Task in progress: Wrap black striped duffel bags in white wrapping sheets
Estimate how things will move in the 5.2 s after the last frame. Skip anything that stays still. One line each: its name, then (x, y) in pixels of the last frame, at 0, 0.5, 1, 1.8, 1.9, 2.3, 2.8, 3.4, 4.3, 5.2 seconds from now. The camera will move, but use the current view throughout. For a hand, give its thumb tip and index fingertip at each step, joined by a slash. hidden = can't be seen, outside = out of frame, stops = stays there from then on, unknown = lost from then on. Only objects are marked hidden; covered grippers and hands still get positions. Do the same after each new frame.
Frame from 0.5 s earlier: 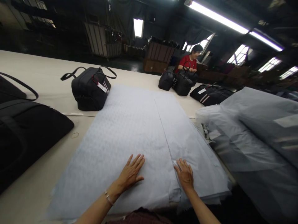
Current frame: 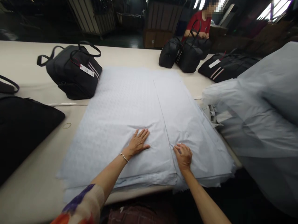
white wrapping sheet: (147, 124) (149, 124) (150, 123) (148, 122) (148, 122) (147, 122) (146, 123) (151, 118) (149, 114) (147, 116)
left hand: (150, 146)/(149, 133) (147, 150)/(147, 137) (153, 146)/(152, 139) (163, 160)/(161, 159) (161, 162)/(160, 162) (158, 164)/(158, 162) (159, 163)/(159, 163) (158, 106)/(157, 109) (151, 88)/(146, 83) (149, 148)/(156, 134)
right hand: (176, 147)/(175, 148) (177, 148)/(181, 148) (177, 142)/(179, 146) (162, 145)/(163, 145) (163, 144)/(163, 145) (161, 143)/(161, 135) (158, 141)/(158, 132) (157, 143)/(157, 132) (158, 143)/(157, 133) (186, 128)/(183, 127)

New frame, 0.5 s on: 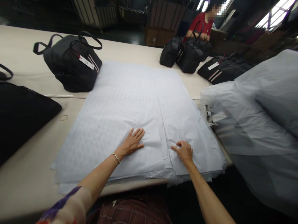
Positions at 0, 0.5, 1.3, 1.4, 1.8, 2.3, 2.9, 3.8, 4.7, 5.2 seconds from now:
white wrapping sheet: (147, 121) (148, 120) (146, 119) (146, 119) (145, 120) (144, 120) (148, 116) (147, 112) (145, 114) (145, 122)
left hand: (144, 146)/(145, 133) (150, 142)/(149, 135) (159, 155)/(157, 155) (157, 158)/(157, 158) (154, 159)/(155, 158) (155, 159)/(155, 158) (157, 104)/(155, 107) (150, 86)/(146, 81) (146, 144)/(153, 131) (148, 151)/(154, 133)
right hand: (173, 145)/(177, 145) (173, 139)/(175, 143) (159, 142)/(160, 142) (160, 141)/(160, 141) (158, 140)/(158, 132) (156, 138)/(155, 129) (154, 139)/(155, 129) (155, 140)/(155, 130) (183, 126)/(180, 125) (214, 118)/(212, 121)

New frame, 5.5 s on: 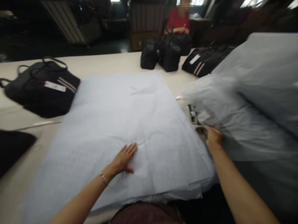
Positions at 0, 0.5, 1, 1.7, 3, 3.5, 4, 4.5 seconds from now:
white wrapping sheet: (130, 137) (130, 137) (130, 137) (130, 137) (130, 137) (130, 137) (130, 137) (135, 119)
piece of clear tape: hidden hidden hidden hidden hidden (152, 118) (132, 115) (132, 119)
left hand: (132, 173)/(136, 148) (134, 172)/(136, 149) (133, 169)/(137, 149) (135, 172)/(138, 149) (134, 178)/(137, 150) (135, 177)/(138, 150) (128, 132)/(129, 126) (135, 97)/(132, 100)

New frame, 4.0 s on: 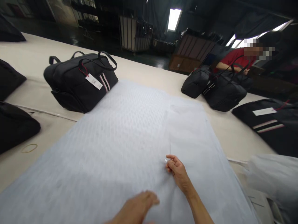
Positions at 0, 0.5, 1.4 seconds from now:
white wrapping sheet: (149, 156) (157, 149) (149, 143)
piece of clear tape: (166, 160) (165, 168) (148, 147)
left hand: (156, 197)/(158, 183) (173, 129)/(168, 131) (165, 123)/(162, 122)
right hand: (168, 161)/(167, 158) (165, 161)/(168, 162) (149, 145)/(152, 146)

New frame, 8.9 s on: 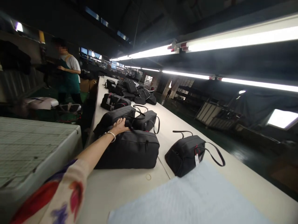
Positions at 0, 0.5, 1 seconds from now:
black duffel bag: (128, 149) (125, 151) (109, 159)
left hand: (132, 128)/(126, 120) (132, 125)/(131, 126) (133, 148)/(133, 151)

